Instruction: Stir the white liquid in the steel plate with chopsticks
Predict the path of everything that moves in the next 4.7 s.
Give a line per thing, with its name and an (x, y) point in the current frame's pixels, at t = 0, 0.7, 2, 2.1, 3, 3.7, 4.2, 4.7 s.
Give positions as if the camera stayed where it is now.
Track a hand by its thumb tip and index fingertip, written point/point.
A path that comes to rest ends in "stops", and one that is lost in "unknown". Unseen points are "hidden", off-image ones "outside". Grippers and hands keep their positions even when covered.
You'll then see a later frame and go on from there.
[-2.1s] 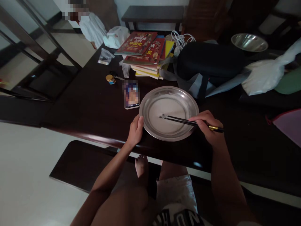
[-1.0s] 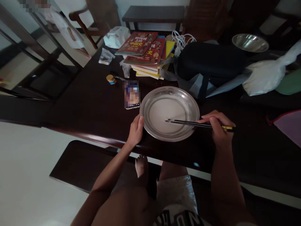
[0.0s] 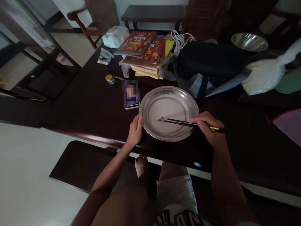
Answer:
pair of black chopsticks with gold bands: (194, 124) (199, 126) (197, 123) (201, 124) (195, 125) (196, 126) (198, 123) (202, 125)
right hand: (197, 121)/(190, 122) (204, 118)/(197, 119) (199, 119)/(192, 119) (204, 118)/(198, 117) (198, 120)/(192, 121) (200, 120)/(193, 120) (199, 120)/(193, 120) (207, 117)/(201, 114)

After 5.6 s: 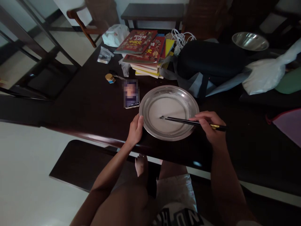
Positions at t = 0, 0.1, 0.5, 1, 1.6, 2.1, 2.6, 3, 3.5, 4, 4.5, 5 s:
pair of black chopsticks with gold bands: (195, 123) (199, 121) (201, 122) (198, 125) (200, 122) (198, 125) (195, 122) (199, 121) (199, 125) (194, 123) (200, 123) (196, 125)
right hand: (199, 119)/(196, 117) (203, 117)/(199, 116) (207, 115)/(201, 116) (202, 118)/(196, 118) (204, 117)/(197, 117) (203, 117)/(196, 117) (198, 119)/(192, 118) (200, 118)/(194, 117) (204, 117)/(197, 118) (196, 120)/(190, 119) (204, 117)/(197, 117) (200, 119)/(193, 119)

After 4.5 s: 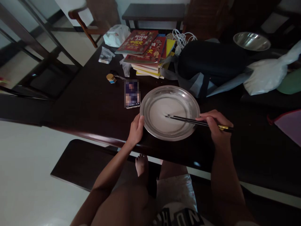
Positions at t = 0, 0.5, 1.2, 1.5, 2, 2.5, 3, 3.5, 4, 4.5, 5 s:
pair of black chopsticks with gold bands: (201, 123) (196, 125) (197, 125) (202, 124) (195, 124) (200, 122) (198, 125) (193, 123) (199, 123) (197, 126) (195, 122)
right hand: (205, 117)/(197, 117) (201, 119)/(193, 119) (201, 119)/(196, 115) (208, 116)/(201, 113) (198, 120)/(193, 120) (204, 117)/(197, 117) (203, 118)/(196, 117) (195, 121)/(190, 121) (203, 118)/(196, 117) (200, 119)/(193, 119) (197, 120)/(191, 120)

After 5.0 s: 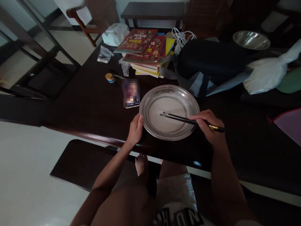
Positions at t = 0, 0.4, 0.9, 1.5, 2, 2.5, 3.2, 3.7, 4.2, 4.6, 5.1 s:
pair of black chopsticks with gold bands: (194, 122) (195, 121) (201, 124) (196, 121) (199, 124) (194, 123) (193, 123) (199, 124) (194, 124) (193, 123) (200, 123)
right hand: (197, 120)/(191, 120) (198, 119)/(192, 119) (205, 117)/(197, 116) (198, 119)/(192, 119) (203, 117)/(196, 117) (196, 120)/(190, 120) (196, 120)/(190, 120) (203, 118)/(196, 117) (197, 120)/(191, 120) (196, 120)/(190, 121) (203, 118)/(197, 116)

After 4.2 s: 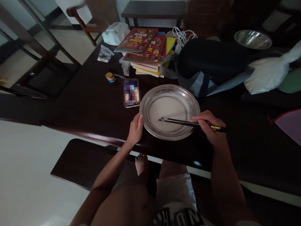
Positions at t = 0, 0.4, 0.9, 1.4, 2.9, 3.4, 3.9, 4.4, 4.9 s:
pair of black chopsticks with gold bands: (195, 124) (194, 123) (200, 123) (194, 124) (197, 122) (198, 124) (194, 122) (201, 123) (194, 123)
right hand: (198, 120)/(191, 120) (196, 120)/(190, 120) (204, 117)/(197, 116) (197, 120)/(191, 120) (200, 118)/(193, 118) (202, 118)/(195, 117) (197, 120)/(190, 119) (205, 116)/(198, 116) (197, 120)/(191, 119)

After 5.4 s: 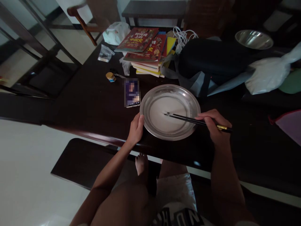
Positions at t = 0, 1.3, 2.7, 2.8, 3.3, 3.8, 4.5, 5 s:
right hand: (203, 118)/(196, 117) (196, 120)/(190, 120) (197, 121)/(191, 120) (202, 118)/(195, 118) (202, 118)/(194, 118) (198, 119)/(192, 119) (197, 120)/(191, 120) (205, 117)/(198, 116)

